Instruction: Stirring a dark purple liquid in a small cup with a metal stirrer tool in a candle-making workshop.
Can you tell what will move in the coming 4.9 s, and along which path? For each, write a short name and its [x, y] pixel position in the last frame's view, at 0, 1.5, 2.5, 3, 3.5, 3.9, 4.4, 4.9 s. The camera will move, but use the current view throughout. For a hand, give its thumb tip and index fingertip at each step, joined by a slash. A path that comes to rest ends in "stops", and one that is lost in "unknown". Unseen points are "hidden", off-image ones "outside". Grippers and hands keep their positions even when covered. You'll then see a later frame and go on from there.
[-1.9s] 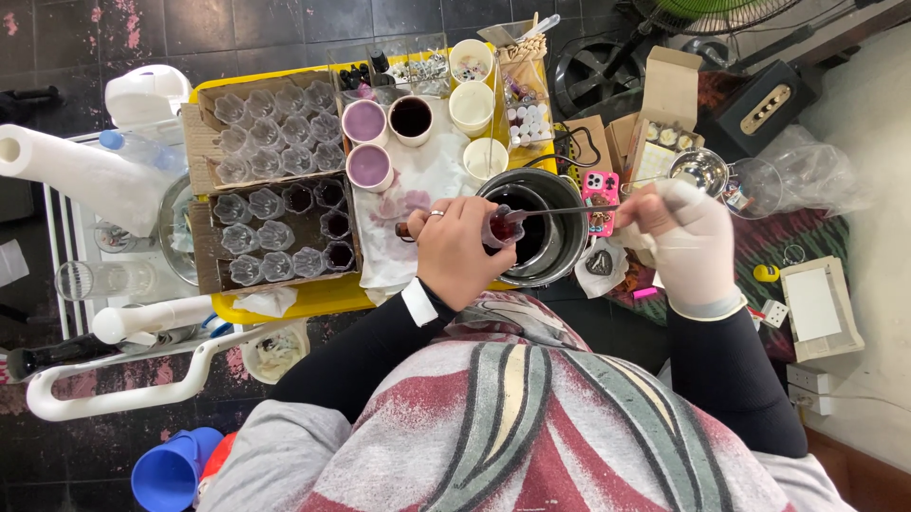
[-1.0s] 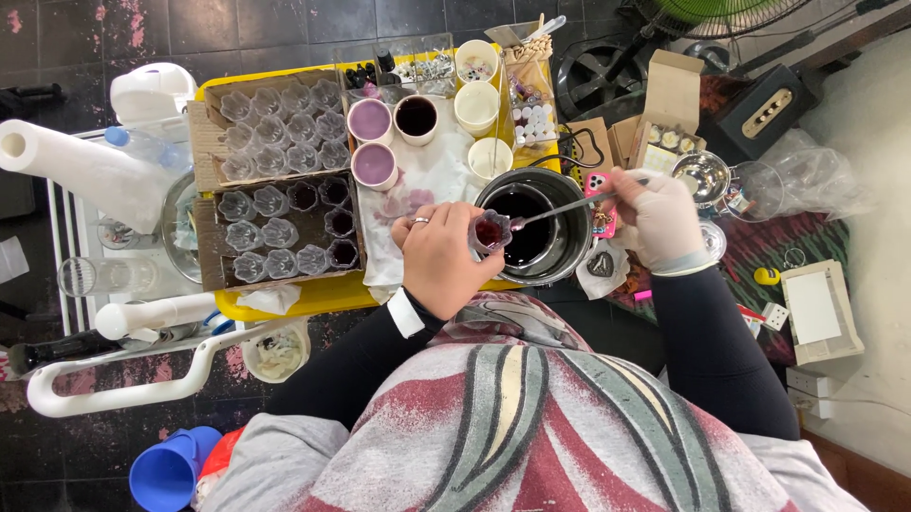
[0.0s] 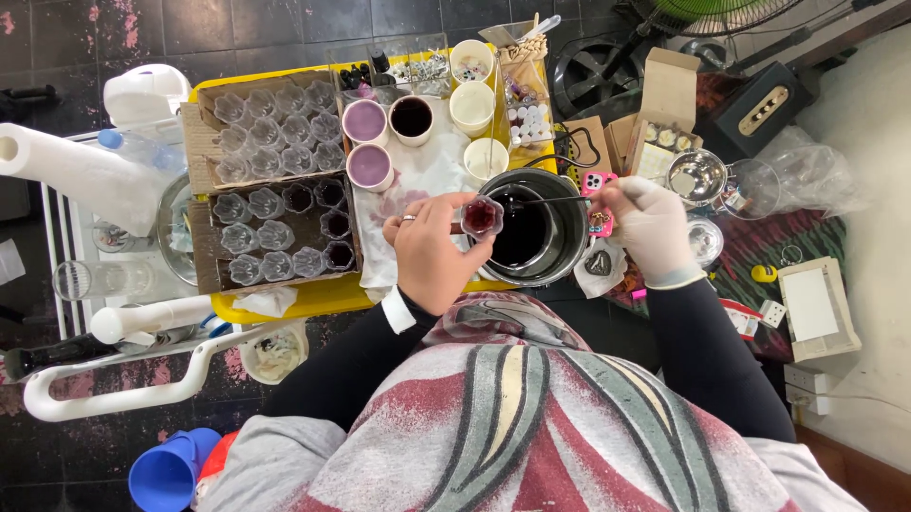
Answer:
small clear faceted cup: [481, 218] [500, 225] [390, 250] [391, 260] [428, 271] [487, 257] [518, 227] [491, 218]
long metal stirring spoon: [572, 198] [572, 224] [607, 208] [570, 212] [580, 221] [599, 207] [585, 235] [585, 220]
left hand: [488, 240]/[472, 201] [511, 245]/[491, 211] [407, 271]/[376, 233] [402, 279]/[387, 246] [436, 294]/[424, 253] [494, 279]/[486, 240] [524, 249]/[513, 210] [501, 237]/[484, 204]
right hand: [607, 189]/[594, 197] [613, 235]/[613, 234] [664, 192]/[644, 205] [613, 207]/[599, 219] [619, 201]/[602, 215] [666, 196]/[645, 209] [648, 249]/[633, 258] [627, 214]/[612, 224]

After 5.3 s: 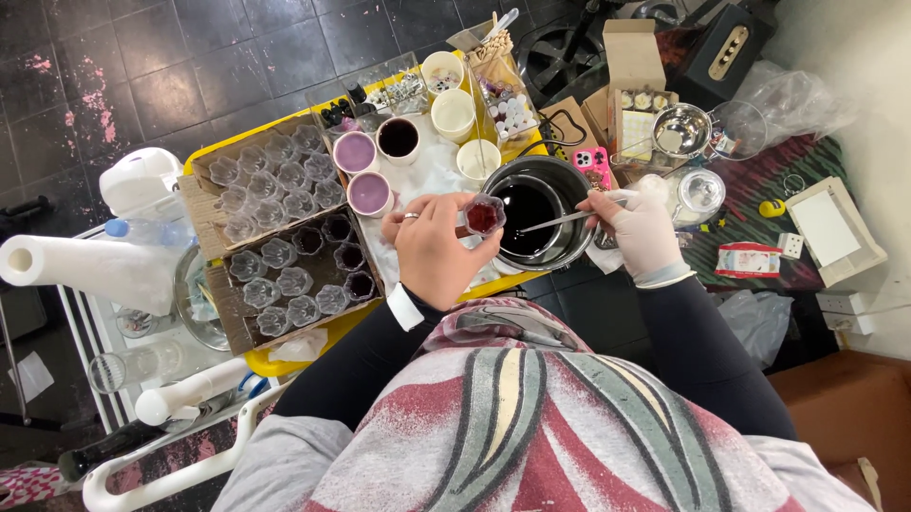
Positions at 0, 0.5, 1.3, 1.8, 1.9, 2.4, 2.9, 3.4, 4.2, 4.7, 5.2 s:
small clear faceted cup: [483, 216] [501, 227] [495, 222] [490, 225] [491, 228] [507, 223] [494, 224] [480, 229] [484, 234] [477, 239] [474, 242]
long metal stirring spoon: [574, 216] [607, 192] [580, 204] [585, 205] [595, 198] [577, 217] [578, 189] [562, 218] [542, 222] [531, 240] [534, 232]
left hand: [498, 232]/[472, 205] [515, 242]/[491, 212] [508, 241]/[484, 209] [503, 244]/[481, 212] [505, 245]/[481, 216] [520, 242]/[496, 211] [501, 244]/[485, 212] [487, 245]/[474, 212] [494, 250]/[472, 219] [488, 256]/[463, 220] [482, 255]/[462, 227]
right hand: [594, 195]/[582, 208] [664, 169]/[645, 176] [601, 192]/[591, 203] [626, 177]/[613, 190] [644, 169]/[627, 182] [626, 217]/[619, 224] [630, 176]/[609, 190] [585, 187]/[574, 210] [576, 210]/[568, 219] [559, 268]/[557, 255] [568, 250]/[570, 241]

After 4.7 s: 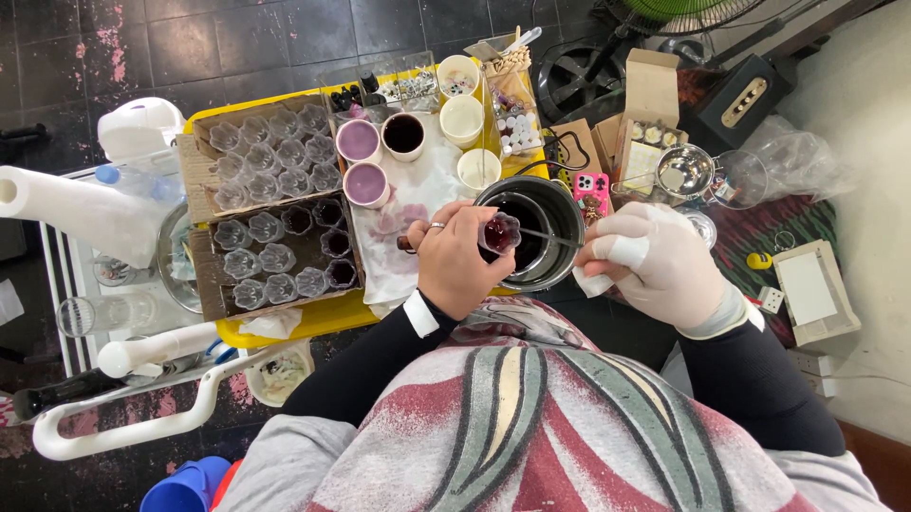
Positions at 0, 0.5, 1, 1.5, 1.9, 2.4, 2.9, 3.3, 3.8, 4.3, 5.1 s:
long metal stirring spoon: [559, 240] [563, 233] [559, 235] [555, 241] [552, 244] [548, 238] [551, 238] [583, 214] [604, 216] [564, 231] [576, 241]
right hand: [584, 272]/[584, 259] [594, 256]/[598, 247] [589, 254]/[593, 248] [584, 265]/[586, 255] [569, 271]/[576, 262] [559, 269]/[564, 258] [570, 268]/[578, 258] [643, 190]/[622, 214] [640, 217]/[639, 226] [594, 248]/[605, 239] [622, 271]/[630, 264]

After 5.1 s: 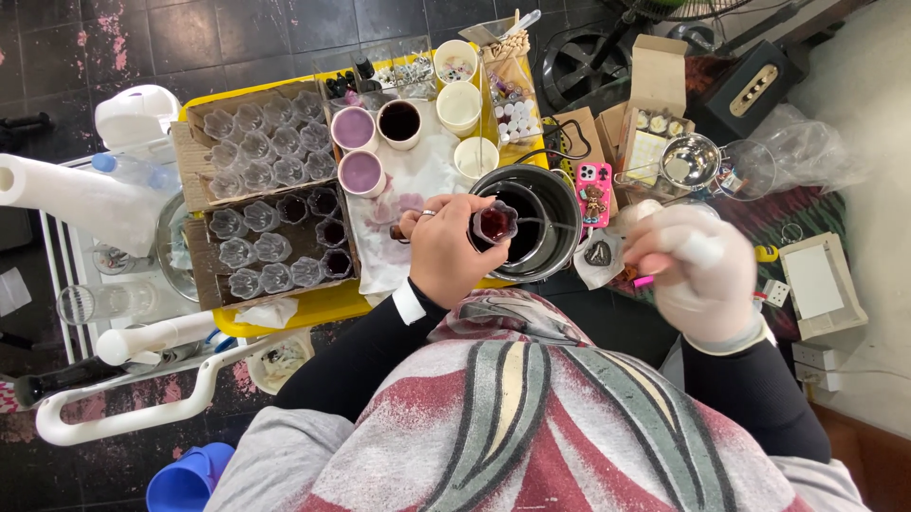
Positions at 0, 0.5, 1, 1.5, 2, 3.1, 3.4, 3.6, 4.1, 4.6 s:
long metal stirring spoon: [578, 230] [548, 241] [555, 255] [548, 243] [562, 233] [550, 276] [556, 281] [553, 282] [530, 277] [545, 272]
left hand: [503, 243]/[486, 203] [505, 243]/[487, 202] [508, 245]/[490, 203] [505, 251]/[488, 207] [506, 262]/[497, 223] [505, 258]/[491, 210] [505, 256]/[490, 208] [505, 257]/[492, 209] [515, 233]/[483, 201] [513, 234]/[482, 200]
right hand: [625, 261]/[634, 253] [564, 282]/[572, 270] [578, 292]/[586, 280] [564, 285]/[572, 265] [593, 271]/[599, 246] [573, 329]/[575, 296] [585, 335]/[588, 307] [578, 336]/[588, 311] [561, 360]/[566, 335] [581, 348]/[569, 318]

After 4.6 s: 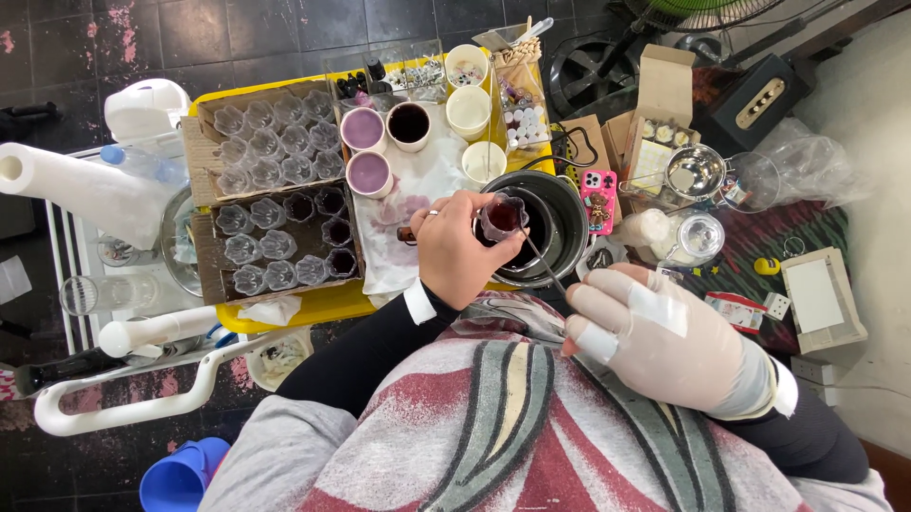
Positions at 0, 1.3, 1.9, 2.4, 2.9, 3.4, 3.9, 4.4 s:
small clear faceted cup: [503, 218] [497, 235] [470, 236] [494, 229] [500, 229] [497, 236] [485, 227] [495, 223]
long metal stirring spoon: [552, 276] [618, 219] [568, 213] [596, 205] [617, 208] [563, 216] [597, 191] [598, 201]
left hand: [520, 238]/[491, 204] [510, 255]/[485, 217] [487, 255]/[457, 220] [502, 246]/[481, 210] [513, 247]/[490, 214] [509, 251]/[485, 218] [497, 243]/[475, 210] [511, 240]/[486, 207]
right hand: [587, 353]/[576, 322] [687, 216]/[662, 220] [617, 177]/[604, 201] [690, 167]/[664, 199] [709, 203]/[682, 212] [599, 182]/[590, 207] [673, 148]/[652, 179] [667, 189]/[650, 204]

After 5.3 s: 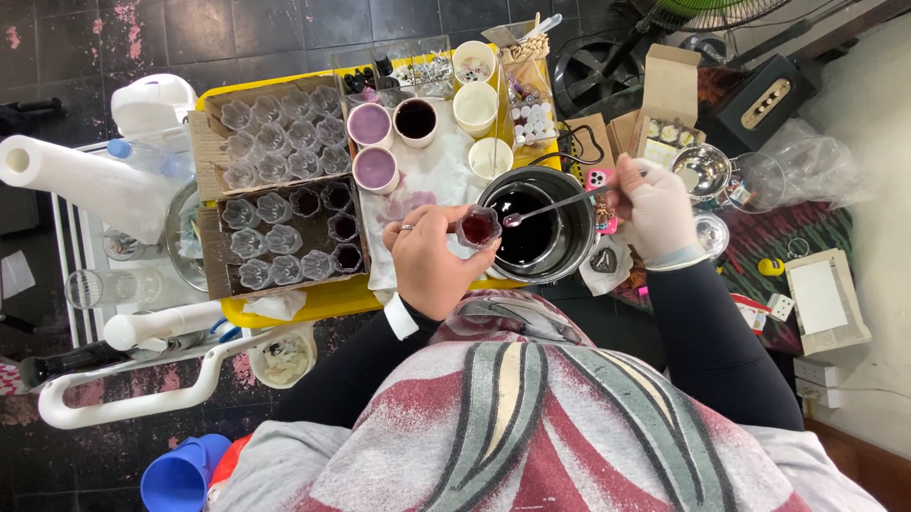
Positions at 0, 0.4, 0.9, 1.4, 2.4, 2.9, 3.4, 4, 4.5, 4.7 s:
small clear faceted cup: [477, 228] [500, 228] [495, 229] [487, 238] [492, 235] [475, 234] [476, 235] [477, 233] [485, 236] [475, 236]
long metal stirring spoon: [572, 201] [583, 201] [599, 186] [564, 204] [571, 209] [580, 194] [561, 208] [587, 190] [583, 211] [595, 197]
left hand: [493, 244]/[468, 214] [514, 244]/[493, 211] [510, 246]/[487, 215] [502, 254]/[476, 222] [508, 250]/[479, 217] [493, 252]/[464, 222] [492, 253]/[464, 221] [493, 251]/[465, 218] [502, 254]/[476, 221] [492, 253]/[461, 221]
right hand: [626, 159]/[612, 185] [650, 173]/[632, 203] [655, 173]/[643, 186] [592, 170]/[583, 192] [640, 191]/[626, 211] [653, 171]/[634, 190] [585, 185]/[579, 203] [655, 149]/[636, 178] [650, 188]/[640, 220] [677, 170]/[657, 193]

